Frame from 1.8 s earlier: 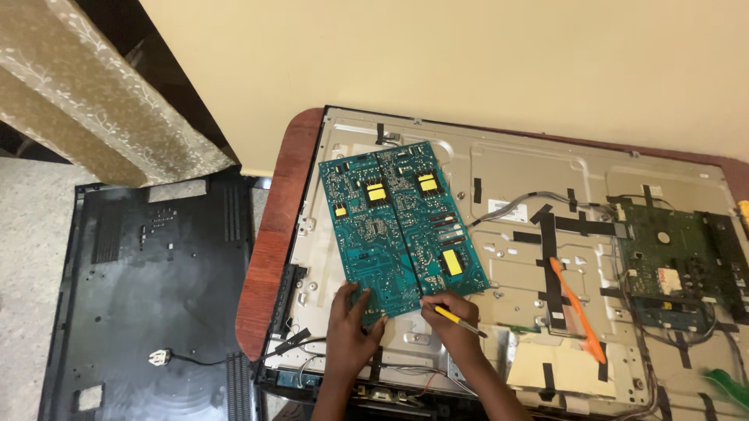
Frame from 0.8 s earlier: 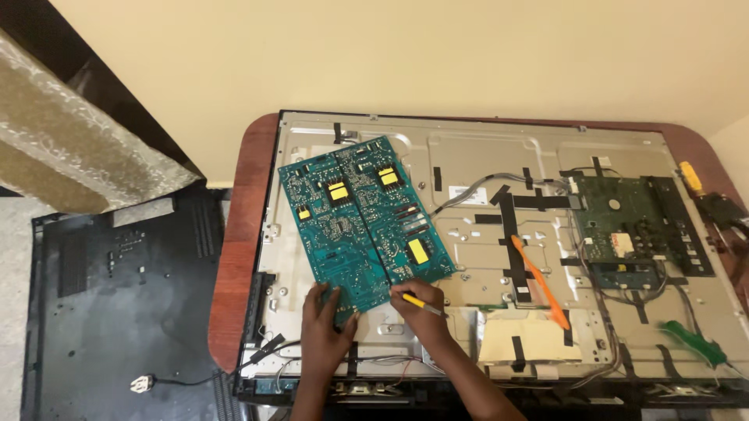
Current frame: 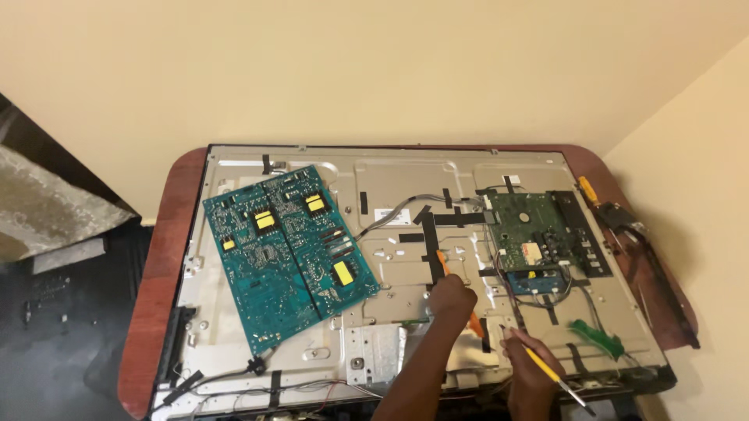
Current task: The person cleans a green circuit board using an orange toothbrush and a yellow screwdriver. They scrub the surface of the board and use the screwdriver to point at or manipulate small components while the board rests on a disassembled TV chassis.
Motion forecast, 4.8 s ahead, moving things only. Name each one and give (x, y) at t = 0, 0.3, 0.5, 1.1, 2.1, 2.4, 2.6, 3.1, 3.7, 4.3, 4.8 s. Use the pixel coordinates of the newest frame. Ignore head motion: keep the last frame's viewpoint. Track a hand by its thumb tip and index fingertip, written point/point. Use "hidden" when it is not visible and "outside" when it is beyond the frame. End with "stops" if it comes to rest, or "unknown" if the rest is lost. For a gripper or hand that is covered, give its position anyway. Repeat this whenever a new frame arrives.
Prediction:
orange toothbrush: (460, 294) (432, 290) (289, 342) (289, 352) (278, 342) (289, 347) (284, 344) (305, 357) (273, 354) (264, 353) (264, 352)
yellow screwdriver: (547, 370) (517, 357) (428, 330) (390, 304) (367, 309) (366, 318) (361, 325) (362, 332) (357, 331) (354, 330) (351, 335)
left hand: (466, 289)/(458, 290) (429, 322)/(423, 309) (294, 372)/(278, 331) (283, 371)/(287, 337) (280, 370)/(279, 340) (277, 370)/(280, 339) (280, 379)/(279, 341) (311, 396)/(295, 352) (288, 386)/(267, 353) (286, 375)/(259, 354) (286, 375)/(258, 354)
right hand: (511, 338)/(512, 332) (479, 328)/(479, 321) (393, 320)/(392, 311) (355, 293)/(357, 287) (337, 307)/(337, 301) (334, 314)/(335, 307) (331, 322)/(332, 314) (335, 324)/(335, 314) (332, 326)/(332, 317) (329, 325)/(330, 316) (325, 323)/(326, 314)

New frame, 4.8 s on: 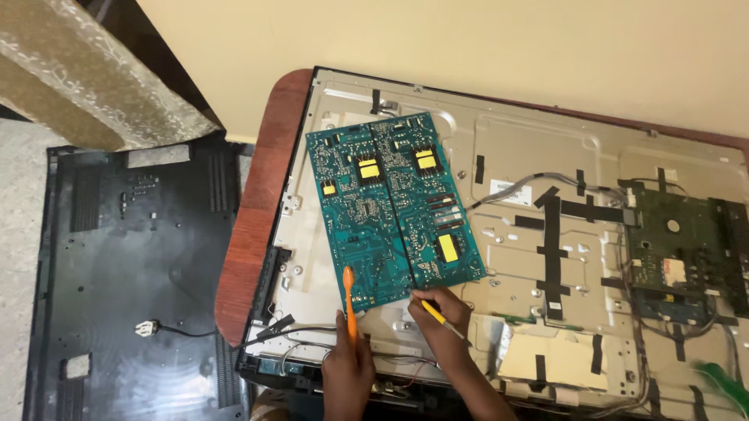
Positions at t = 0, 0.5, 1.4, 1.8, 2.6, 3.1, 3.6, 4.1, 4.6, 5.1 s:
orange toothbrush: (350, 315) (353, 315) (354, 318) (356, 313) (370, 313) (373, 312) (372, 311) (351, 297) (378, 305) (361, 302)
left hand: (363, 337)/(337, 310) (364, 338)/(338, 313) (365, 340)/(337, 313) (367, 339)/(345, 306) (373, 348)/(364, 310) (371, 342)/(366, 307) (371, 339)/(365, 304) (357, 318)/(343, 293) (380, 325)/(367, 299) (369, 323)/(351, 296)

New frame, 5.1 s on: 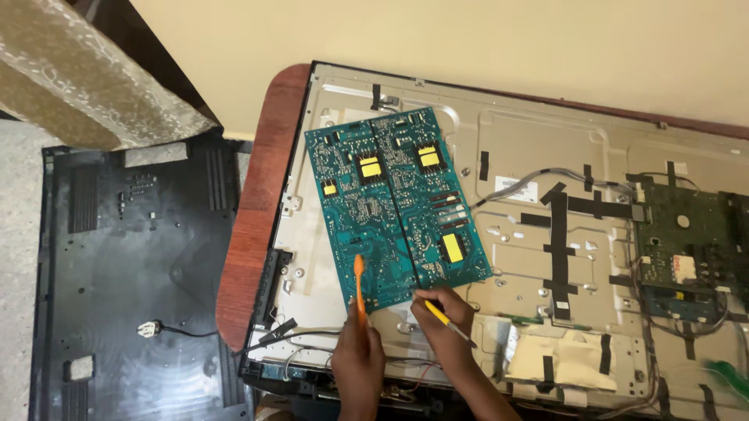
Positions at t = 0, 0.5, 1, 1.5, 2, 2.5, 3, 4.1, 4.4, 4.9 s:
orange toothbrush: (360, 305) (353, 302) (351, 301) (352, 302) (352, 302) (355, 301) (352, 299) (374, 309) (373, 316) (380, 313)
yellow screwdriver: (442, 317) (451, 294) (448, 287) (448, 283) (449, 284) (446, 287) (438, 288) (458, 293) (490, 303) (508, 298)
left hand: (369, 327)/(349, 299) (363, 325)/(345, 300) (362, 319)/(344, 303) (362, 318)/(343, 302) (363, 318)/(343, 302) (363, 315)/(344, 299) (363, 316)/(346, 301) (376, 344)/(363, 303) (383, 359)/(373, 313) (398, 362)/(385, 313)
right hand: (415, 301)/(417, 291) (418, 297)/(417, 289) (414, 297)/(413, 291) (415, 294)/(415, 287) (413, 295)/(415, 290) (411, 293)/(412, 287) (408, 293)/(406, 287) (417, 287)/(418, 281) (452, 289)/(451, 281) (470, 281)/(469, 272)

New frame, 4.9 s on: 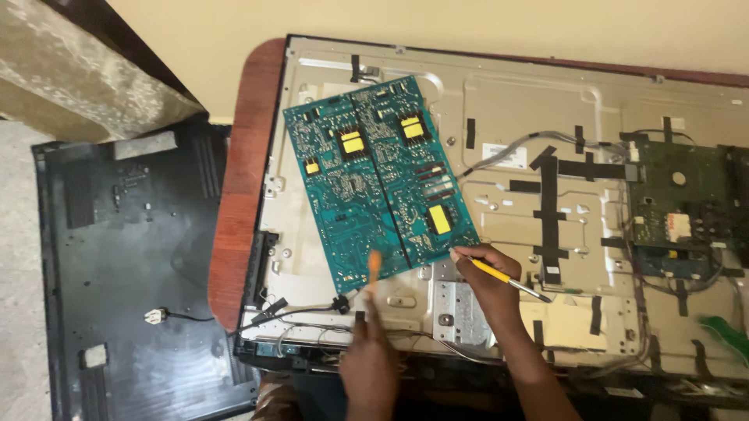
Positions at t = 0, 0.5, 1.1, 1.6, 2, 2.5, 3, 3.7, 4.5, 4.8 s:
orange toothbrush: (370, 295) (395, 298) (335, 269) (331, 260) (335, 260) stops
yellow screwdriver: (497, 275) (475, 275) (435, 271) (427, 266) (427, 260) (429, 258) (424, 258) (416, 259) stops
left hand: (390, 342)/(375, 295) (389, 327)/(381, 287) (338, 297)/(328, 266) (343, 280)/(324, 256) (345, 281)/(327, 255) stops
right hand: (458, 259)/(458, 250) (435, 264)/(436, 256) (400, 275)/(404, 270) (397, 275)/(399, 269) (397, 272)/(399, 265) (399, 272)/(401, 265) (394, 271)/(397, 264) (388, 272)/(392, 266) stops

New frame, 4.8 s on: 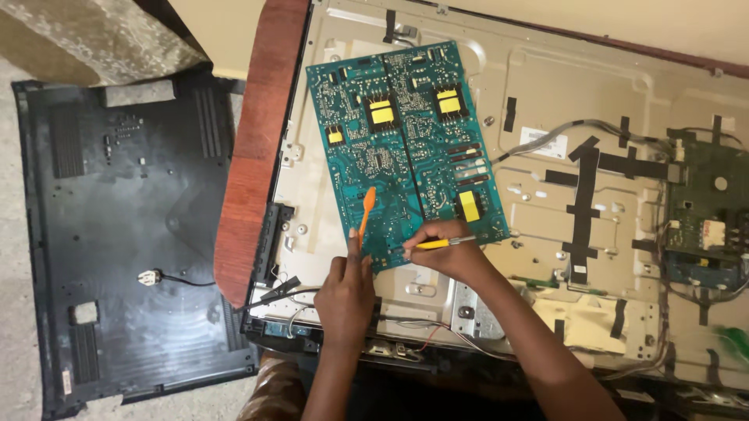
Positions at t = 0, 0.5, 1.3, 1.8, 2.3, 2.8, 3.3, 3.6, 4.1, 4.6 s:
orange toothbrush: (360, 237) (358, 235) (361, 240) (401, 281) (382, 282) (377, 282) (386, 281) (381, 280) (426, 284) (407, 283)
yellow screwdriver: (440, 243) (453, 238) (457, 250) (527, 286) (526, 279) (516, 277) (511, 269) (505, 268) (518, 268) (519, 267)
left hand: (366, 258)/(351, 229) (365, 257)/(351, 230) (366, 266)/(352, 234) (406, 317)/(394, 274) (400, 327)/(387, 287) (392, 321)/(382, 285) (401, 327)/(388, 284) (401, 329)/(388, 283) (422, 322)/(415, 281) (407, 316)/(395, 277)
right hand: (409, 253)/(413, 247) (420, 249)/(420, 243) (423, 258)/(424, 250) (489, 279)/(488, 272) (485, 269)/(484, 263) (477, 268)/(475, 263) (472, 263)/(470, 256) (472, 264)/(469, 258) (478, 259)/(477, 254) (477, 256)/(476, 250)

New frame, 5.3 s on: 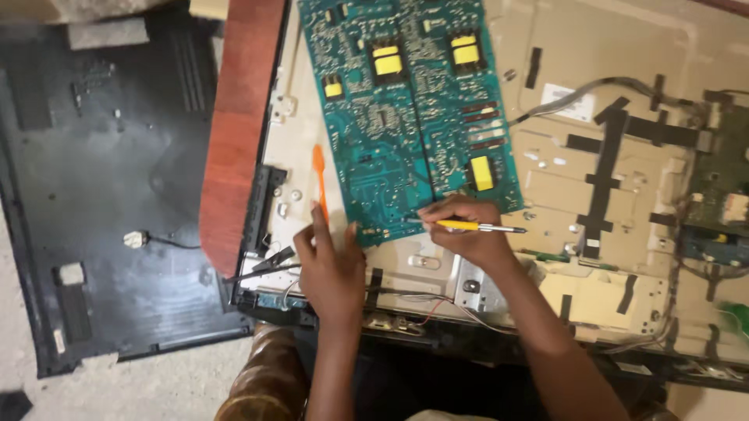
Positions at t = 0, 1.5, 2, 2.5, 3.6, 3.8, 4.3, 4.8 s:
orange toothbrush: (323, 205) (346, 194) (348, 199) (346, 205) (349, 206) stops
yellow screwdriver: (467, 226) (462, 217) (458, 219) (442, 262) (435, 271) (436, 269) (438, 261) (452, 263)
left hand: (360, 236)/(323, 209) (364, 223)/(337, 191) (365, 226)/(337, 194) stops
right hand: (431, 231)/(430, 222) (427, 230)/(429, 224) (425, 227)/(427, 222) (414, 249)/(416, 239) (407, 251)/(411, 244) (407, 249)/(411, 242) stops

